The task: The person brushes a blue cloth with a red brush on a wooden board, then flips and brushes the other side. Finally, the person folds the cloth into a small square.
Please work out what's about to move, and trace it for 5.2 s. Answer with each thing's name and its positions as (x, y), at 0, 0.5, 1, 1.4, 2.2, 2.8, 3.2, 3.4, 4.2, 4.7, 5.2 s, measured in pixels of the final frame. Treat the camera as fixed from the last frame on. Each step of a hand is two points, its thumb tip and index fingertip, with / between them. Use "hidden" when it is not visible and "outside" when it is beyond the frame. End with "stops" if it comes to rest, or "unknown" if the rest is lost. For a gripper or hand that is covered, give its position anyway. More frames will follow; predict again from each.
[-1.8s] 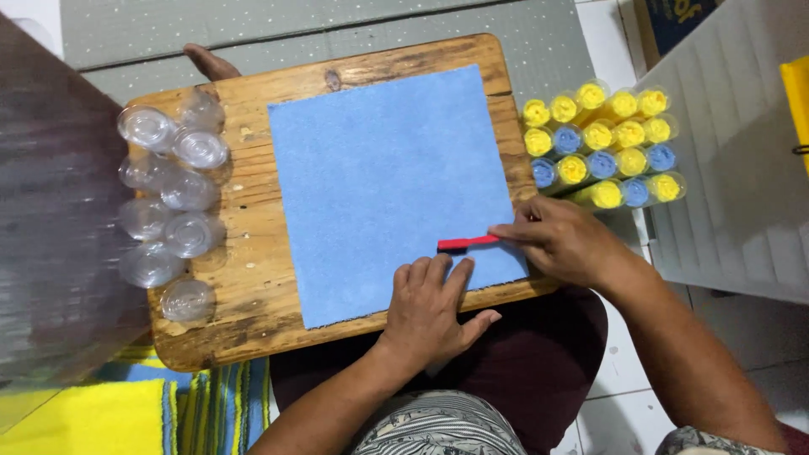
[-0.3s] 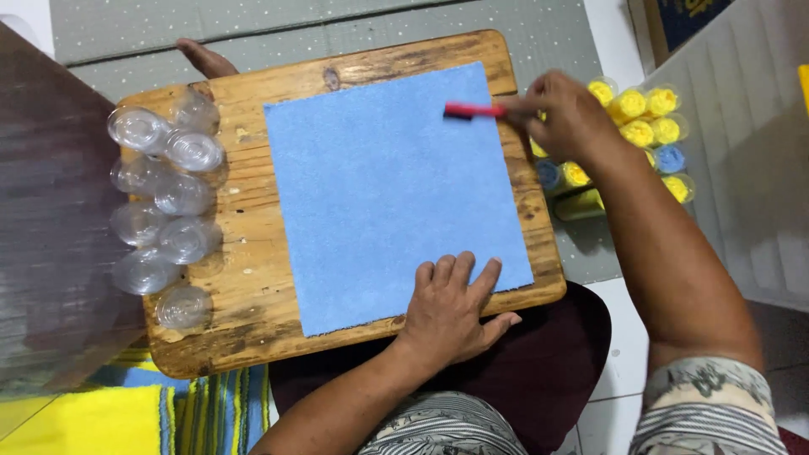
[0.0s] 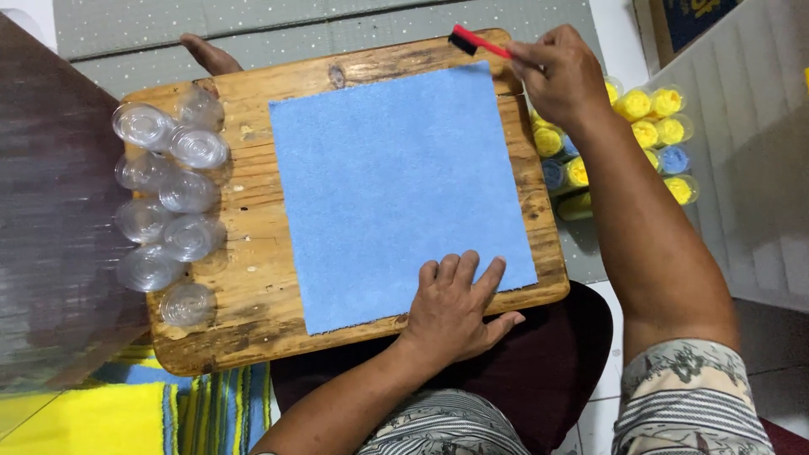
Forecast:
blue cloth: (399, 196) (399, 196) (399, 196) (399, 196) (399, 196) (399, 196) (399, 201) (400, 198) (405, 226) (402, 211) (395, 210)
red brush: (492, 48) (533, 103) (377, 312) (403, 310) (287, 248) (251, 269) stops
left hand: (523, 319)/(498, 259) (516, 321)/(496, 268) (350, 327)/(335, 306) (349, 327)/(332, 311) (338, 350)/(321, 332) (335, 362)/(326, 349) (327, 330)/(324, 324) (323, 323)/(320, 318) (330, 346)/(329, 345) (317, 329)/(316, 317) (299, 328)/(301, 314)
right hand: (514, 63)/(511, 42) (552, 127)/(551, 108) (412, 327)/(387, 302) (441, 332)/(409, 312) (302, 306)/(293, 260) (335, 326)/(319, 299) (511, 285)/(510, 276) (510, 278)/(512, 273) (522, 310)/(521, 299) (536, 283)/(531, 277) (550, 270)/(537, 256)

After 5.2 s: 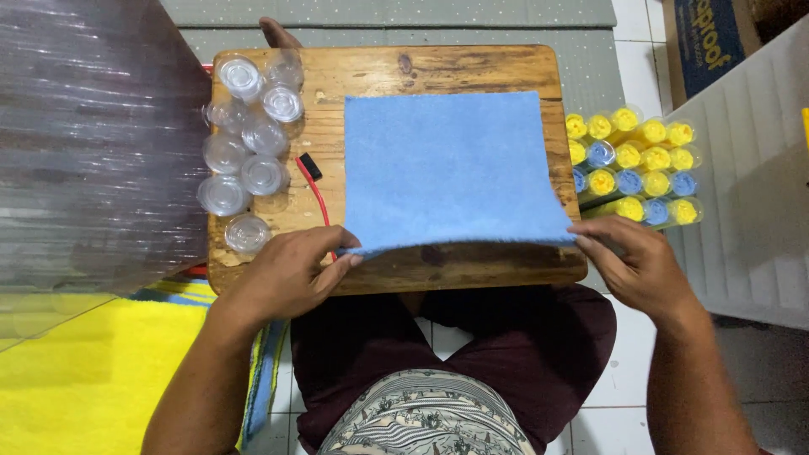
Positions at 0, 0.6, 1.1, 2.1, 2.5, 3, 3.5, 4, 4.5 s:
blue cloth: (450, 173) (490, 268) (456, 172) (448, 171) (445, 178) stops
red brush: (320, 200) (320, 200) (320, 200) (320, 200) (320, 200) (318, 203) (408, 248) (448, 260) (404, 282)
left hand: (355, 261)/(354, 253) (333, 260)/(344, 255) (356, 87)/(349, 84) (382, 273)/(377, 270) (344, 249)/(333, 244) (328, 240)/(321, 232) (410, 307)/(410, 303) (391, 290)/(358, 264) (373, 289)/(369, 279)
right hand: (579, 242)/(569, 229) (724, 190)/(734, 183) (538, 62)/(531, 55) (537, 261)/(542, 255) (531, 272)/(534, 262) (529, 274)/(533, 263) (416, 304)/(414, 264) (462, 279)/(452, 257) (427, 304)/(410, 277)

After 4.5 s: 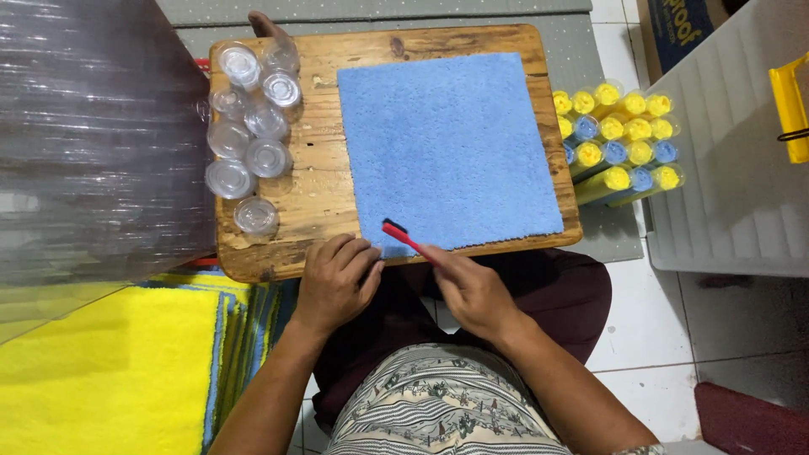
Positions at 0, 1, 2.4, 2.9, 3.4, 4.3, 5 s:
red brush: (417, 246) (540, 225) (485, 217) (453, 203) (516, 196) (496, 191) (413, 193)
left hand: (384, 262)/(379, 253) (381, 249)/(366, 254) (376, 238)/(371, 224) (376, 224)/(370, 208) (377, 225)/(370, 211) (379, 217)/(370, 206) (375, 197)/(371, 185)
right hand: (438, 272)/(420, 246) (544, 258)/(541, 236) (501, 242)/(483, 218) (470, 237)/(457, 222) (532, 223)/(513, 197) (497, 209)/(477, 186) (425, 215)/(402, 194)

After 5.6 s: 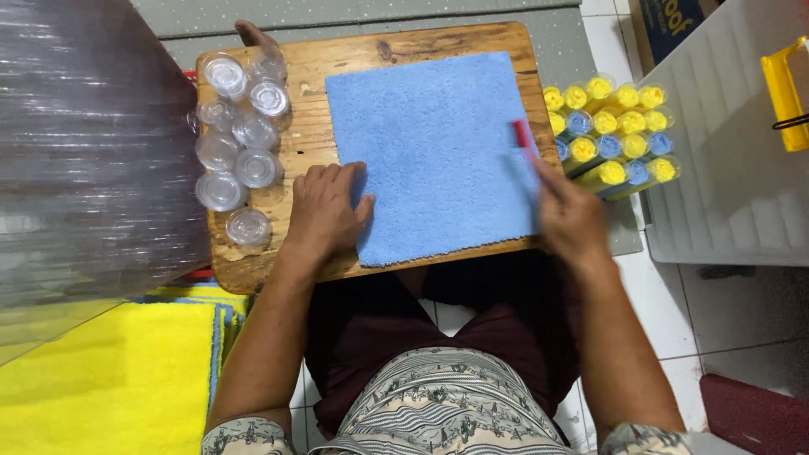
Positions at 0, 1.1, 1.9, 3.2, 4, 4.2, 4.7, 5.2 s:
red brush: (532, 155) (418, 163) (483, 134) (438, 136) (420, 125) (506, 111) (389, 120) (529, 90)
left hand: (368, 197)/(362, 173) (372, 193)/(365, 171) (376, 173)/(366, 158) (377, 174)/(365, 148) (382, 158)/(365, 132) (386, 154)/(362, 121) (389, 159)/(363, 116) (386, 161)/(364, 106)
right hand: (546, 190)/(532, 158) (436, 191)/(415, 161) (499, 172)/(478, 136) (459, 162)/(436, 146) (442, 152)/(420, 129) (524, 137)/(506, 116) (408, 144)/(386, 120) (541, 116)/(530, 89)

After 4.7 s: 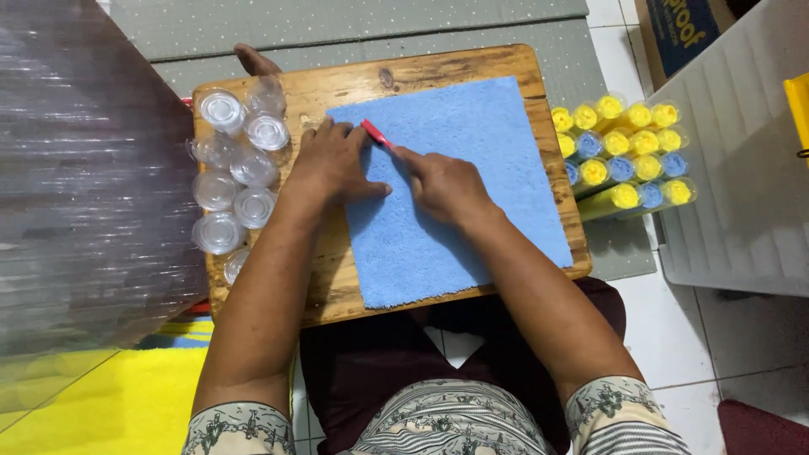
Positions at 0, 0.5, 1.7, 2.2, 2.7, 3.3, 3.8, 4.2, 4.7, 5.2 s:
red brush: (393, 149) (540, 114) (552, 99) (411, 247) (407, 245) (407, 248) (378, 229) (360, 96) (399, 206) (370, 71)
left hand: (393, 189)/(366, 143) (390, 191)/(368, 133) (389, 193)/(364, 136) (392, 303)/(371, 280) (377, 298)/(372, 272) (383, 307)/(373, 287) (401, 314)/(387, 290) (404, 322)/(388, 292) (434, 322)/(414, 279) (427, 325)/(415, 281)
right hand: (414, 174)/(390, 149) (554, 142)/(542, 114) (558, 112)/(546, 89) (448, 246)/(422, 234) (434, 246)/(419, 232) (437, 246)/(419, 235) (419, 223)/(398, 225) (388, 99)/(377, 85) (436, 210)/(413, 202) (414, 97)/(397, 86)

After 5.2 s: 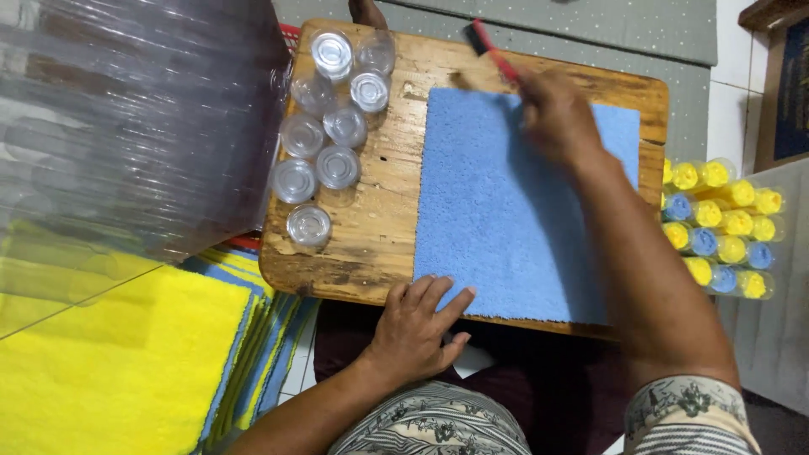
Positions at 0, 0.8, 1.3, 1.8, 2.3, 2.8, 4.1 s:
blue cloth: (526, 205) (526, 205) (523, 206) (526, 218) (526, 223) (536, 186) (549, 160)
red brush: (501, 62) (400, 214) (409, 215) stops
left hand: (465, 338)/(471, 292) (438, 321)/(431, 307) (434, 308)/(432, 298) (429, 319)/(428, 304) (427, 318)/(418, 313) (461, 169)/(446, 167) (475, 107)/(484, 84)
right hand: (529, 102)/(514, 84) (407, 258)/(406, 231) (596, 322)/(601, 311) (589, 343)/(598, 327) (605, 343)/(606, 338) (675, 212)/(674, 198) (713, 187)/(708, 166)

